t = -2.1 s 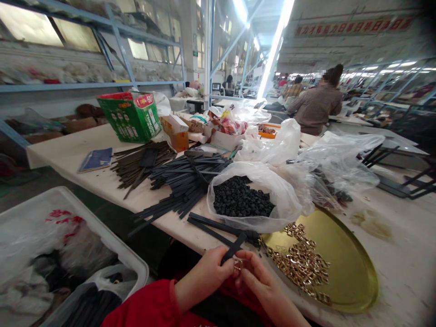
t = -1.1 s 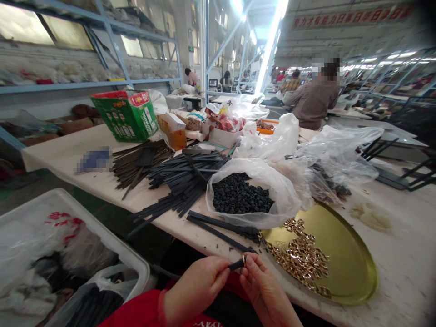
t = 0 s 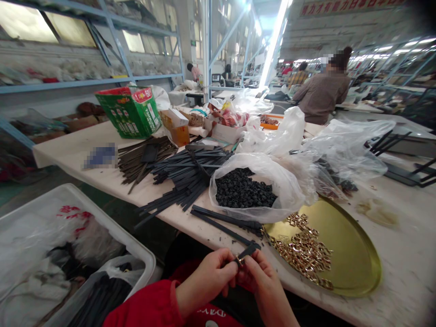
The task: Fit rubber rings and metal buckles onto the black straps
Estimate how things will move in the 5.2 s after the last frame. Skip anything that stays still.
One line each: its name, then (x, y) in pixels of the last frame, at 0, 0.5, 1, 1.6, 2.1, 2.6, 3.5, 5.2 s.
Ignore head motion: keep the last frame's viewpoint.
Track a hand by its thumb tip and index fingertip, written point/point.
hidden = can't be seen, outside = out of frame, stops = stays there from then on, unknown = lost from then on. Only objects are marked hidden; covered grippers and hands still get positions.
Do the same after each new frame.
black strap: (244, 254) (244, 255) (242, 252) (240, 264) (235, 238) (231, 230) (230, 244) (236, 269)
black rubber ring: hidden hidden hidden hidden hidden (264, 191) (242, 238) (240, 269)
left hand: (238, 267)/(237, 271) (241, 264)/(236, 269) (241, 263)/(235, 266) (232, 264)/(230, 268) (234, 242)/(238, 243) (231, 231)/(231, 240) (237, 243)/(240, 253) (243, 276)/(241, 271)
right hand: (243, 257)/(241, 259) (242, 259)/(242, 262) (243, 254)/(238, 256) (239, 264)/(238, 268) (251, 218)/(248, 224) (264, 193)/(262, 194) (242, 235)/(237, 236) (249, 259)/(253, 265)

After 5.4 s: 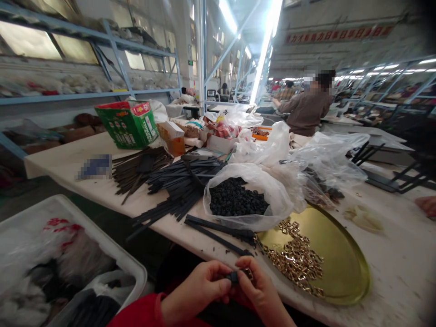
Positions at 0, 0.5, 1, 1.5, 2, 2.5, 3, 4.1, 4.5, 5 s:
black strap: (230, 278) (232, 303) (233, 315) (230, 315) (228, 307) (227, 261) (218, 236) (208, 235) stops
black strap: hidden hidden hidden hidden hidden hidden hidden (187, 277) (221, 247) (208, 235)
gold metal buckle: (247, 272) (247, 283) (246, 295) (245, 307) hidden hidden hidden hidden hidden hidden
black rubber ring: (234, 277) (233, 289) (232, 302) (231, 315) (229, 305) hidden hidden hidden hidden hidden
left hand: (232, 288)/(235, 282) (229, 306)/(237, 296) (229, 315)/(238, 301) (229, 315)/(239, 296) (224, 312)/outside (230, 264)/(226, 266) (198, 209)/(198, 209) (214, 275)/(214, 298) (218, 254)/(220, 251) (213, 235)/(218, 236)
right hand: (235, 271)/(238, 269) (239, 298)/(236, 302) (238, 309)/(240, 319) (232, 311)/(240, 311) (236, 304)/(235, 314) (240, 262)/(238, 259) (235, 254)/(236, 241) (232, 251)/(237, 270) (229, 236)/(234, 249) (236, 207)/(232, 207)

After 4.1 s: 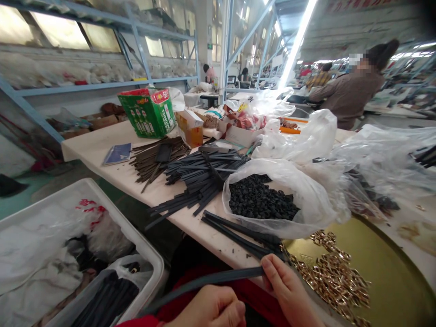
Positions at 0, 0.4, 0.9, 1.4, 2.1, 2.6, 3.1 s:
black strap: (208, 280) (246, 252) (232, 237) (244, 238) (249, 256) (250, 267) (251, 277)
black rubber ring: hidden hidden (258, 204) (257, 226) (257, 252) (259, 262) (261, 271)
left hand: (242, 288)/(240, 313) (243, 261)/(244, 257) (237, 238)/(243, 240) (238, 244)/(245, 255) (245, 261)/(253, 268) unknown
right hand: (260, 261)/(264, 282) (257, 242)/(261, 257) (259, 206)/(255, 206) (259, 224)/(258, 225) (263, 253)/(258, 241) unknown

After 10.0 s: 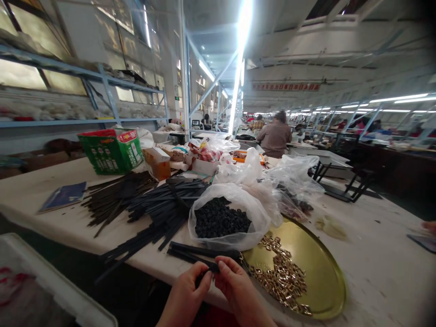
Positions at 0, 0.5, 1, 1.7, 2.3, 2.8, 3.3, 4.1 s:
black strap: (204, 273) (204, 284) (203, 298) (210, 302) (207, 311) (208, 319) outside outside
gold metal buckle: hidden hidden hidden hidden hidden (209, 313) outside hidden
black rubber ring: (216, 267) (213, 278) (210, 290) (216, 296) (214, 305) hidden hidden hidden
left hand: (211, 272)/(214, 279) (208, 285)/(212, 291) (205, 301)/(212, 310) (211, 305)/(215, 317) (211, 312)/(216, 315) (204, 322)/(204, 315) outside outside

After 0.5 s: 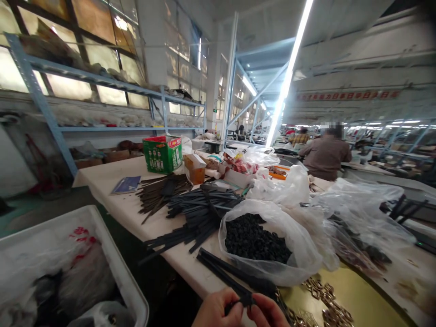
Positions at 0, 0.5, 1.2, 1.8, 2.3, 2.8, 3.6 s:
black strap: (237, 304) (236, 320) outside outside outside outside outside
black rubber ring: (248, 302) (244, 314) (249, 324) outside hidden hidden hidden
left hand: (242, 307)/(245, 316) (239, 325)/outside outside outside outside outside outside

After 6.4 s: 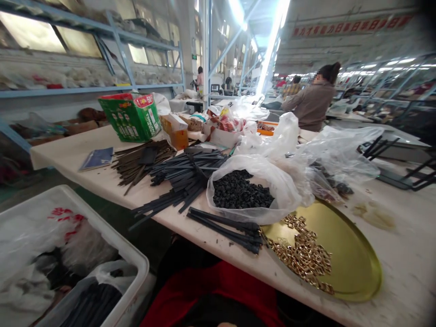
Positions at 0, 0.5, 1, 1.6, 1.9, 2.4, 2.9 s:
black strap: hidden hidden (238, 274) (217, 224) stops

